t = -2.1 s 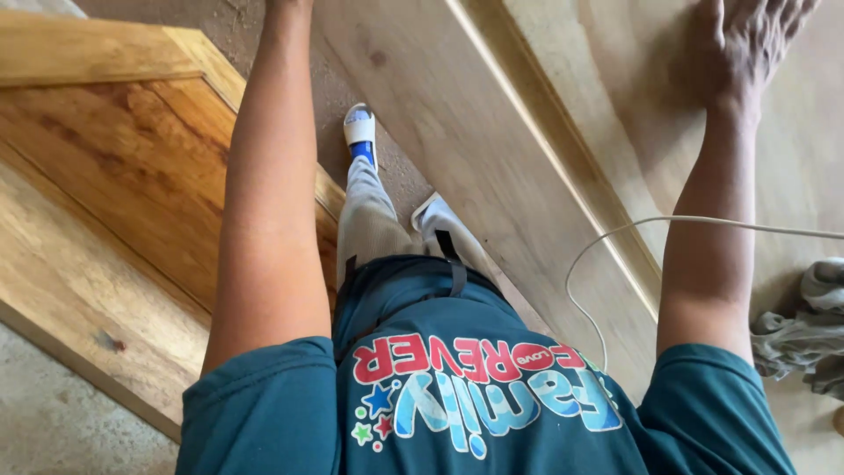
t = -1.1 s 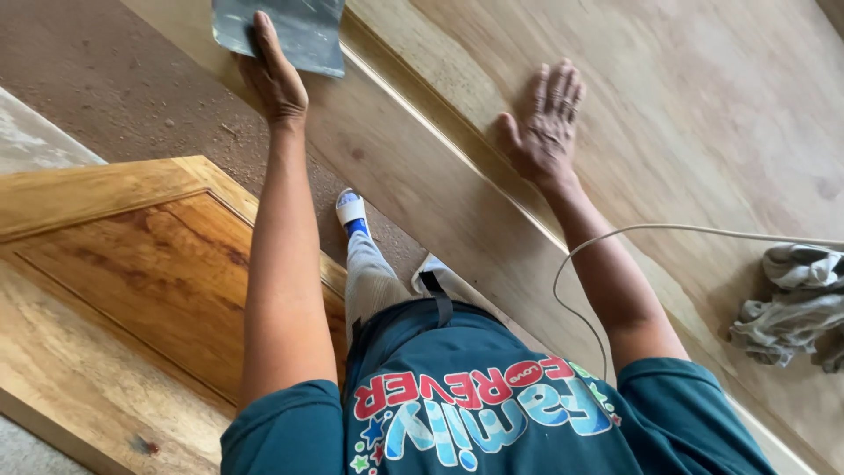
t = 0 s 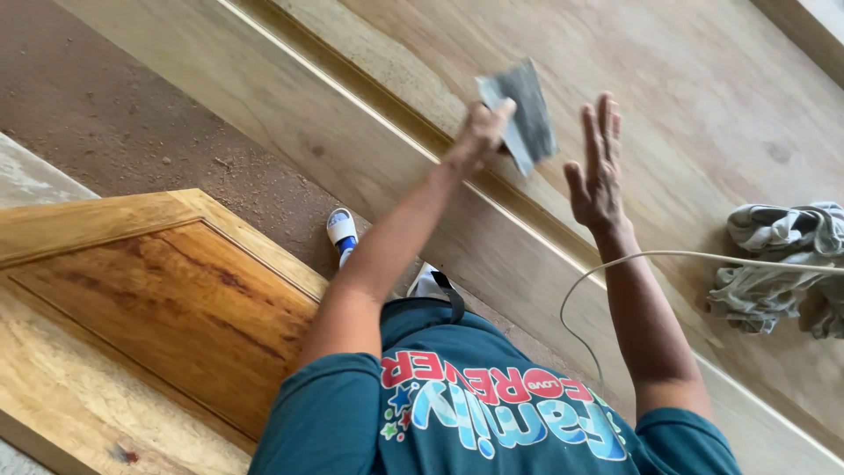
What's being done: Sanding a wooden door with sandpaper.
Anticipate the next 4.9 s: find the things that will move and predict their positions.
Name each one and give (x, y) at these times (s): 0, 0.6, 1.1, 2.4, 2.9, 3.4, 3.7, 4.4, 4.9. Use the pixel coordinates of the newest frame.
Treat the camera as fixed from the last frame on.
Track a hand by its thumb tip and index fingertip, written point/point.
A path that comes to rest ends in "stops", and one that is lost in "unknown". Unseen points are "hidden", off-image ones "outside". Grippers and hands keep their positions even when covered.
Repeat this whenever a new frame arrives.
folded dark gray sandpaper sheet: (518, 116) (513, 137) (544, 142) (528, 147) (407, 47) outside outside (405, 17) (416, 15)
left hand: (501, 119)/(514, 114) (327, 58)/(304, 33) (342, 62)/(314, 39) (223, 30)/(176, 8) (205, 7)/outside (215, 5)/outside (216, 6)/outside (219, 9)/outside (216, 9)/outside
right hand: (572, 164)/(585, 108) (501, 158)/(506, 117) (599, 176)/(624, 140) (502, 168)/(506, 121) (377, 77)/(376, 32) outside outside (358, 41)/outside (390, 49)/outside

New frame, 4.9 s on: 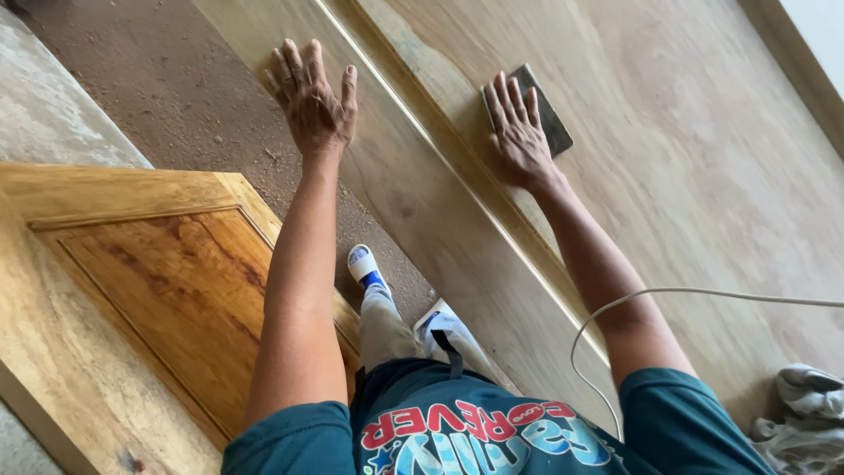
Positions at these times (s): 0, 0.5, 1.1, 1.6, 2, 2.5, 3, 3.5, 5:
folded dark gray sandpaper sheet: (529, 116) (518, 174) outside (499, 116) (620, 285) (453, 85) outside (554, 204) (415, 12)
left hand: (350, 72)/(308, 44) (352, 71)/(307, 43) (355, 65)/(309, 37) (352, 66)/(314, 43) (353, 73)/(314, 48) (348, 73)/(311, 49) (351, 66)/(315, 42) (345, 73)/(314, 51) (352, 73)/(325, 48)
right hand: (497, 141)/(491, 92) (484, 204)/(470, 161) (339, 14)/outside (464, 153)/(445, 109) (576, 314)/(575, 264) (419, 118)/(397, 73) (351, 18)/outside (518, 239)/(508, 192) (359, 33)/outside

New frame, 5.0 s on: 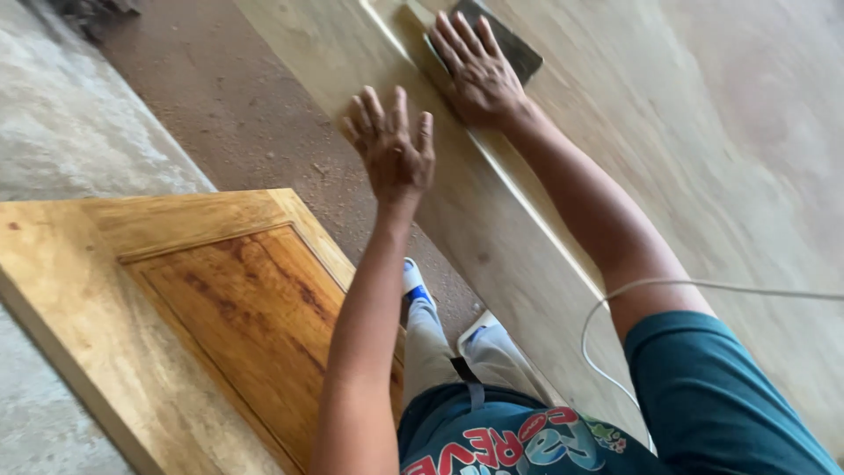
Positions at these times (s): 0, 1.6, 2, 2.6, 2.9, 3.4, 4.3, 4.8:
folded dark gray sandpaper sheet: (488, 46) (561, 26) outside (690, 309) (672, 305) (505, 90) (597, 208) (792, 435)
left hand: (426, 115)/(395, 87) (427, 117)/(389, 85) (427, 117)/(398, 89) (426, 115)/(390, 85) (434, 119)/(390, 80) (428, 120)/(390, 88) (426, 118)/(396, 85) (550, 251)/(506, 206)
right hand: (433, 74)/(434, 29) (516, 50)/outside outside (640, 335)/(640, 288) (630, 334)/(611, 298) (472, 134)/(448, 99) (559, 238)/(542, 198) (729, 439)/(753, 394)

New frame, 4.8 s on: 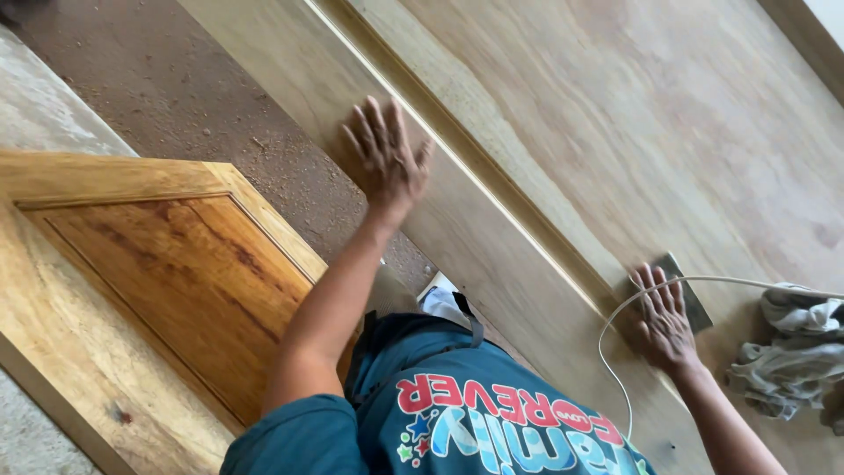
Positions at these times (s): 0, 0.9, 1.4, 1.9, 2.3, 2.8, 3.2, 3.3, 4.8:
folded dark gray sandpaper sheet: (670, 298) outside (545, 137) (675, 273) (760, 361) (545, 121) (537, 129) (569, 152) (439, 55)
crumpled gray rag: (793, 354) (793, 354) (793, 354) outside outside stops
left hand: (429, 137)/(387, 100) (452, 155)/(410, 107) (435, 145)/(405, 110) (455, 179)/(404, 150) stops
right hand: (620, 313)/(638, 270) (407, 19)/outside (516, 168)/(501, 116) (744, 356)/(754, 318) (718, 364)/(741, 326) (502, 141)/(503, 97) (503, 155)/(496, 107) (533, 179)/(525, 132) (399, 84)/(386, 47)

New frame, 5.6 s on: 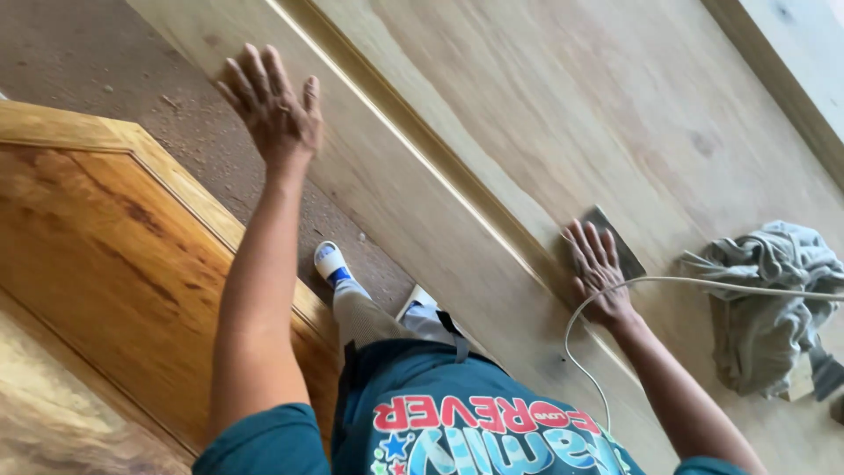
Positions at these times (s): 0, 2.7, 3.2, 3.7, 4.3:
folded dark gray sandpaper sheet: (605, 249) outside (774, 236) (614, 11) (650, 118)
left hand: (309, 74)/(261, 47) (319, 51)/(264, 24) unknown
right hand: (570, 278)/(568, 232) outside (761, 228)/(778, 218) outside (611, 103)/(639, 73)

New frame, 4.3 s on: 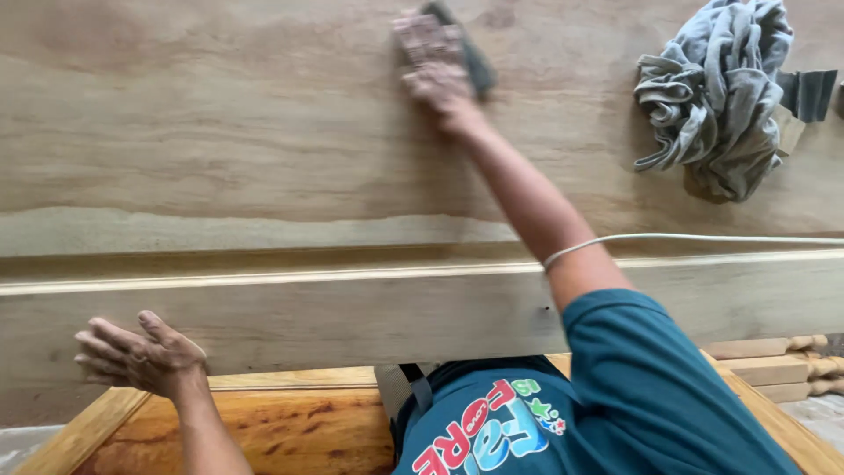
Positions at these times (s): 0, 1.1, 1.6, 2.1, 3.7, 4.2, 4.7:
folded dark gray sandpaper sheet: (451, 50) (331, 154) (702, 192) (564, 194) (235, 189) (234, 145) (470, 93)
crumpled gray rag: (716, 95) (716, 95) (737, 148) (688, 149) hidden hidden hidden
left hand: (139, 314)/(88, 324) (129, 313)/(76, 323) (127, 318)/(76, 327) (126, 315)/(74, 325) outside outside/(77, 474) outside
right hand: (407, 72)/(402, 25) (298, 184)/(286, 136) (664, 183)/(685, 173) (516, 203)/(531, 161) (230, 229)/(185, 190) (224, 178)/(178, 132) (437, 85)/(456, 73)

